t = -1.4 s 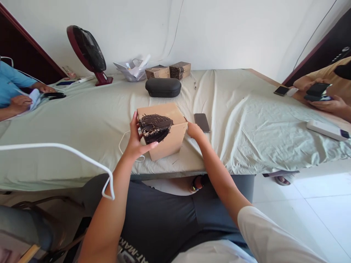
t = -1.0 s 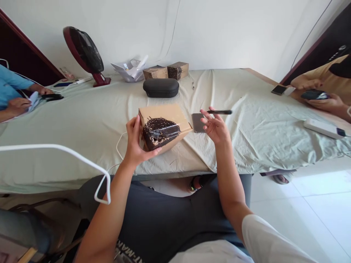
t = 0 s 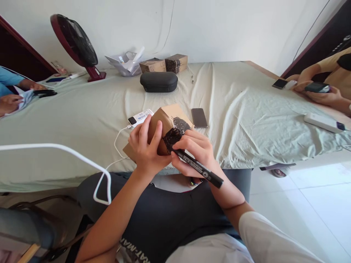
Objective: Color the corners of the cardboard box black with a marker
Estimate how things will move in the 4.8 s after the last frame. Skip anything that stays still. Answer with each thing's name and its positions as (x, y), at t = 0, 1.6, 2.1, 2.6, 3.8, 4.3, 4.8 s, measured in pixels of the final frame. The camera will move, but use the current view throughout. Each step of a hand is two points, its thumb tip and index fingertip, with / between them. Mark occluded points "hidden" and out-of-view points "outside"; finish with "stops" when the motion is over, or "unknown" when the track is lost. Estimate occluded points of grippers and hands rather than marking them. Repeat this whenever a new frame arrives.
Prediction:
cardboard box with black-colored corners: (165, 130) hidden (130, 117) (133, 117) (144, 120) (141, 119) (139, 117)
black marker: (199, 167) (189, 124) (183, 121) hidden (184, 128) stops
black marker cap: hidden (179, 119) (177, 118) hidden (177, 129) stops
right hand: (173, 151)/(175, 154) (191, 127)/(188, 124) (183, 124)/(182, 122) unknown

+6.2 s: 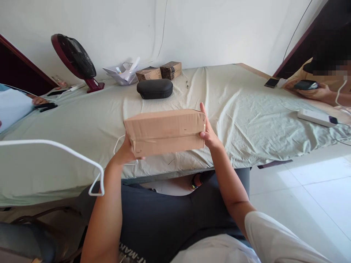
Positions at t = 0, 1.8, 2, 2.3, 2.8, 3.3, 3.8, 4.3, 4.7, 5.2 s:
cardboard box with black-colored corners: (166, 133) (152, 137) (165, 156) (158, 139) stops
left hand: (138, 156)/(140, 126) (118, 136)/(139, 126) (136, 131)/(147, 125) (131, 137)/(138, 120) (136, 145)/(134, 120) (138, 145)/(137, 120) stops
right hand: (201, 135)/(200, 102) (184, 134)/(176, 122) (180, 147)/(168, 133) (172, 159)/(173, 117) (170, 162)/(174, 116) stops

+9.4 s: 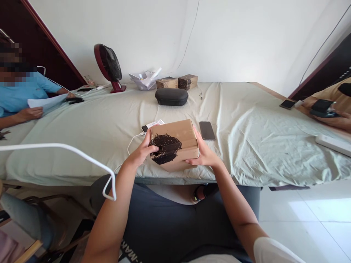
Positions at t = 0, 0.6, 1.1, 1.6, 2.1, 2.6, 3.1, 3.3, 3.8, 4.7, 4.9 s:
cardboard box with black-colored corners: (174, 145) (174, 140) (162, 137) (163, 137) (164, 137) (165, 137) (171, 136) (178, 139) (183, 144) (162, 132) (163, 133)
black marker: hidden hidden (190, 142) (195, 142) (195, 143) (197, 147) (213, 128) (239, 146) (214, 159) (203, 150) (199, 151)
black marker cap: hidden hidden (185, 140) (191, 140) (191, 140) (191, 144) (192, 147) stops
left hand: (159, 147)/(160, 124) (162, 154)/(150, 119) (150, 147)/(136, 116) (153, 149)/(139, 117) (154, 149)/(141, 118) (155, 149)/(142, 118) (164, 159)/(147, 121) (170, 165)/(155, 126) (175, 170)/(168, 135) (155, 142)/(137, 117) (158, 144)/(140, 118)
right hand: (184, 163)/(191, 124) (198, 136)/(189, 128) (193, 144)/(190, 143) (195, 143)/(194, 140) (196, 144)/(195, 141) (200, 150)/(198, 141) (213, 133)/(215, 131) (231, 133)/(222, 134) (197, 152)/(196, 150) (206, 153)/(202, 150) (205, 154)/(199, 153)

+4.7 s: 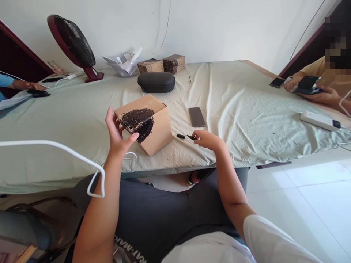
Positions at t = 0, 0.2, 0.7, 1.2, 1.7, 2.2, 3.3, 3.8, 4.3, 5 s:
cardboard box with black-colored corners: (145, 123) (146, 124) (146, 123) (147, 124) (147, 123) (150, 124) hidden hidden (154, 118) (152, 125)
black marker: (193, 138) (190, 139) (185, 128) (189, 135) (186, 136) (182, 137) stops
black marker cap: (180, 136) (180, 136) (183, 125) (182, 130) (181, 136) (180, 142) stops
dark smartphone: (196, 117) (196, 117) (196, 117) (196, 117) (196, 117) (195, 115) (146, 144) (139, 155) (151, 147) (205, 130)
left hand: (138, 135)/(112, 108) (141, 137)/(115, 109) (144, 138)/(110, 109) (144, 138)/(111, 109) stops
right hand: (196, 140)/(192, 138) (195, 141)/(190, 141) (185, 130)/(183, 132) (194, 118)/(187, 128) (181, 133)/(183, 138) (191, 122)/(199, 113) (158, 123)/(134, 143) (153, 130)/(128, 157) (167, 128)/(141, 146) (204, 127)/(206, 124)

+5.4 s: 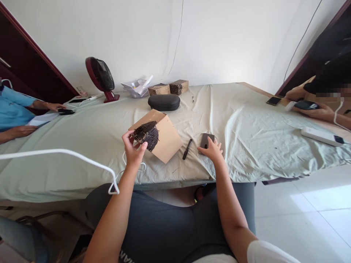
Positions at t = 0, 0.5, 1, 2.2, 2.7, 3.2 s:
cardboard box with black-colored corners: (156, 135) (159, 137) (165, 137) (175, 139) (186, 130) (188, 129)
left hand: (148, 142)/(134, 132) (146, 142)/(134, 132) (139, 140)/(136, 134) (161, 155)/(139, 127) unknown
right hand: (198, 147)/(208, 136) (202, 150)/(197, 140) (190, 150)/(192, 130) (195, 152)/(197, 126) (200, 141)/(213, 123) (203, 144)/(209, 126)

